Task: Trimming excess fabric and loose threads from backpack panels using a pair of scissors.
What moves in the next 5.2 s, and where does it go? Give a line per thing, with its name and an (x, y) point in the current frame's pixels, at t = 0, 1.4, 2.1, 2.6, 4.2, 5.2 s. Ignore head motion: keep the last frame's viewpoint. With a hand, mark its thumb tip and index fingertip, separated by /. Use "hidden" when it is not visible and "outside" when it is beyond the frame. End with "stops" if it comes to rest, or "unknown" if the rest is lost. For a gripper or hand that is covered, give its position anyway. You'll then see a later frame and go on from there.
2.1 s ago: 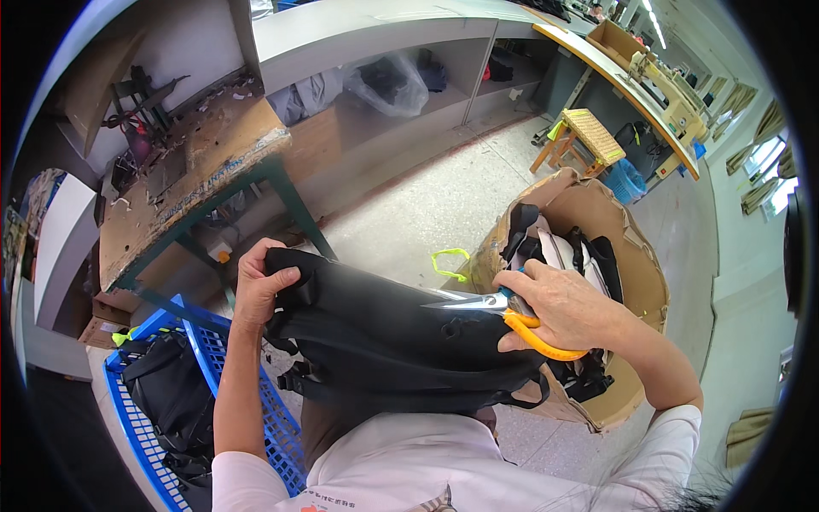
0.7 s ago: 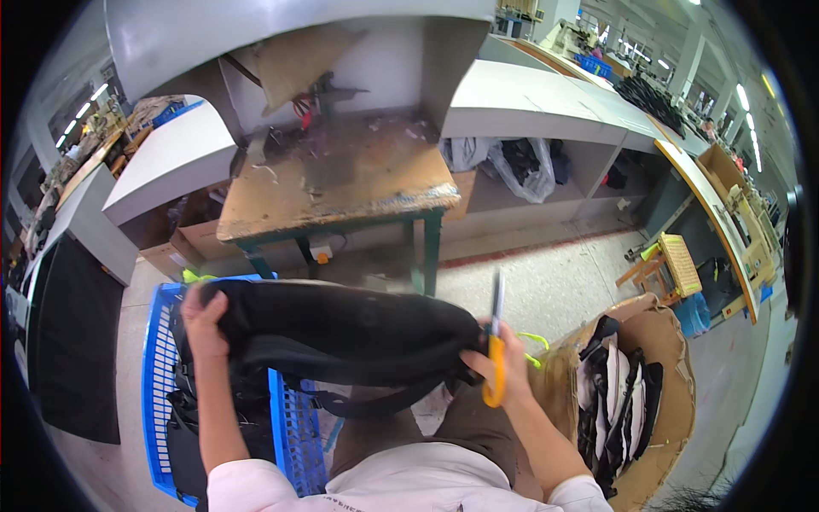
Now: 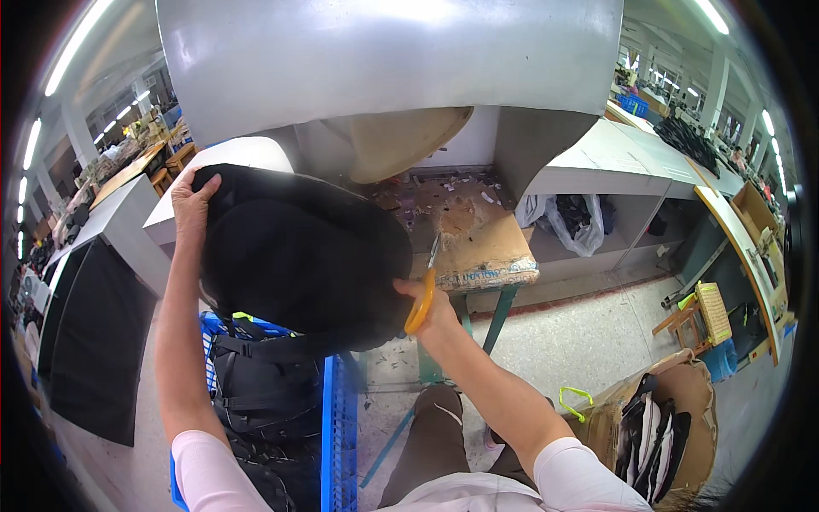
black and beige backpack panel: (305, 259) (377, 367) (398, 408) (397, 413) (396, 429) (390, 431)
scissors with orange and blue handles: (429, 279) (384, 301) (461, 358) (464, 404) (468, 429) (457, 416)
left hand: (219, 176)/(214, 168) (340, 368)/(346, 304) (284, 406)/(288, 381) (365, 364)/(361, 360) (321, 381)/(315, 370) (330, 386)/(325, 377)
right hand: (398, 283)/(396, 277) (383, 340)/(379, 285) (439, 384)/(441, 348) (458, 411)/(463, 383) (459, 451)/(464, 416) (448, 433)/(453, 400)

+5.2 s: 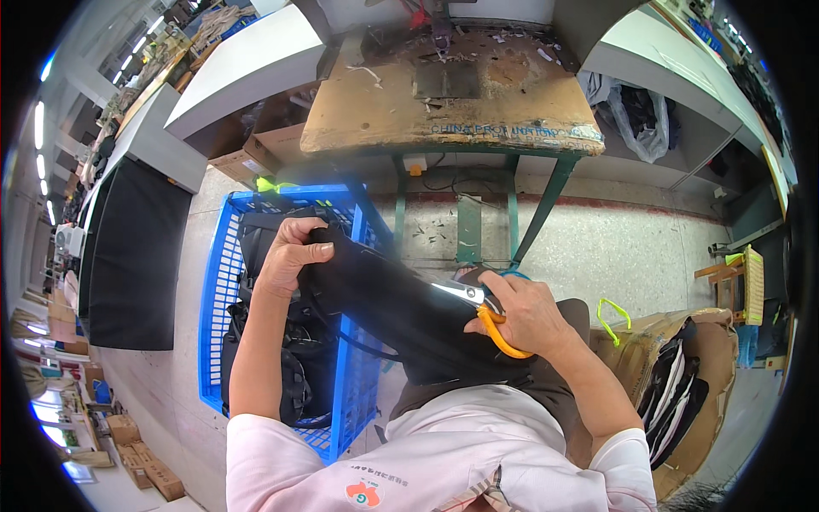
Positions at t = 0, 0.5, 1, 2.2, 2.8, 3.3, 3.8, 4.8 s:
black and beige backpack panel: (403, 314) (408, 308) (420, 310) (427, 306) (434, 301) (386, 242) (376, 169) (345, 306)
scissors with orange and blue handles: (486, 305) (480, 295) (466, 275) (489, 262) (496, 250) (477, 199) (476, 116) (429, 212)
left hand: (336, 252)/(332, 242) (353, 255)/(355, 244) (384, 257)/(380, 247) (410, 248)/(409, 235) (429, 245)/(426, 229) (360, 184)/(362, 153) (347, 87)/(347, 68) (287, 226)/(292, 195)
right hand: (473, 324)/(485, 283) (459, 325)/(473, 272) (449, 307)/(466, 250) (472, 287)/(493, 245) (482, 272)/(500, 234) (441, 230)/(458, 193) (434, 130)/(449, 125) (429, 249)/(410, 225)

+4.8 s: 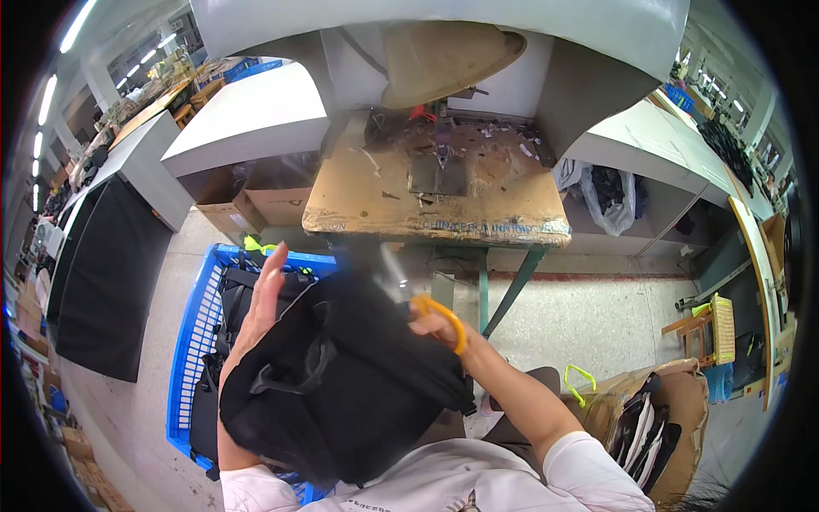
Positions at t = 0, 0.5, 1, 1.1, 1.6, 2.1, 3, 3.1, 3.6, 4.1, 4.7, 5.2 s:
black and beige backpack panel: (339, 378) (315, 416) (303, 328) (311, 318) (352, 296) (352, 286) (408, 351) (423, 337) (437, 337) (361, 317) (319, 299) (307, 327)
scissors with orange and blue handles: (412, 298) (383, 302) (441, 370) (447, 363) (483, 295) (482, 303) (526, 312) (546, 317) (581, 340) (522, 301) (503, 287) (483, 314)
left hand: (294, 305)/(301, 279) (268, 330)/(262, 338) (226, 252)/(221, 244) (235, 242)/(233, 229) (283, 219)/(286, 210) (292, 218)/(293, 208) (390, 309)/(393, 263) (350, 300)/(346, 258) (342, 337)/(340, 320) (224, 298)/(228, 269) (189, 276)/(189, 246) (172, 302)/(168, 259)
right hand: (411, 331)/(394, 308) (370, 324)/(370, 299) (428, 422)/(419, 357) (422, 407)/(429, 344) (459, 326)/(469, 286) (457, 334)/(466, 295) (494, 334)/(512, 291) (509, 342)/(526, 299) (552, 359)/(565, 320) (493, 318)/(510, 282) (480, 313)/(494, 263) (473, 349)/(476, 286)

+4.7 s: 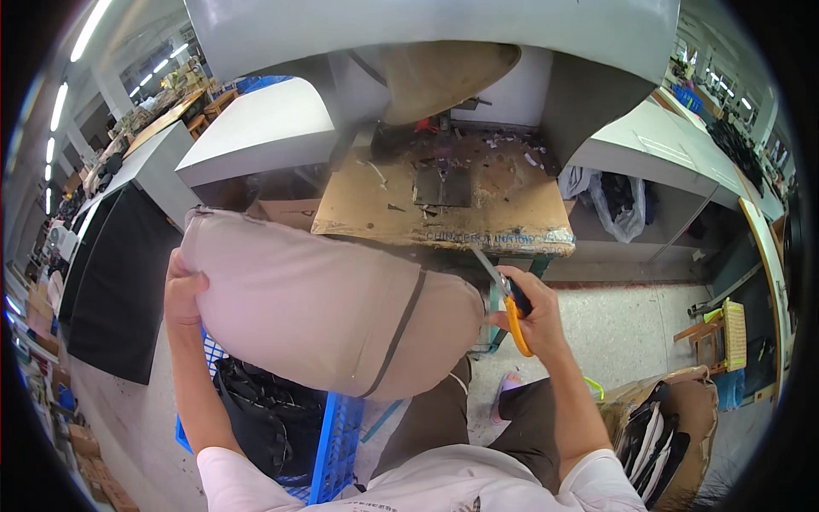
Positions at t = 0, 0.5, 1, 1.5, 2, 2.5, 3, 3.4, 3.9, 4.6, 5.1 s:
black and beige backpack panel: (326, 305) (318, 331) (321, 343) (319, 341) (284, 316) (285, 363) (347, 392) (380, 380) stops
scissors with orange and blue handles: (508, 297) (486, 323) (483, 337) (504, 317) (445, 385) (347, 483) (485, 403) (508, 393) (490, 389) (488, 389) (473, 382)
left hand: (205, 280)/(206, 252) (189, 304)/(186, 263) (194, 314)/(194, 267) (190, 310)/(192, 257) (207, 286)/(200, 271) (202, 313)/(212, 297) (254, 342)/(253, 322) (292, 329)/(294, 311) (280, 330)/(282, 310) (279, 336)/(279, 315) (282, 341)/(283, 319)
right hand: (485, 322)/(500, 273) (475, 358)/(479, 296) (474, 366)/(473, 313) (483, 357)/(490, 299) (418, 385)/(430, 347) (349, 475)/(326, 464) (459, 426)/(462, 387) (492, 423)/(503, 376) (480, 416)/(490, 373) (476, 411)/(489, 374) (461, 411)/(470, 369)

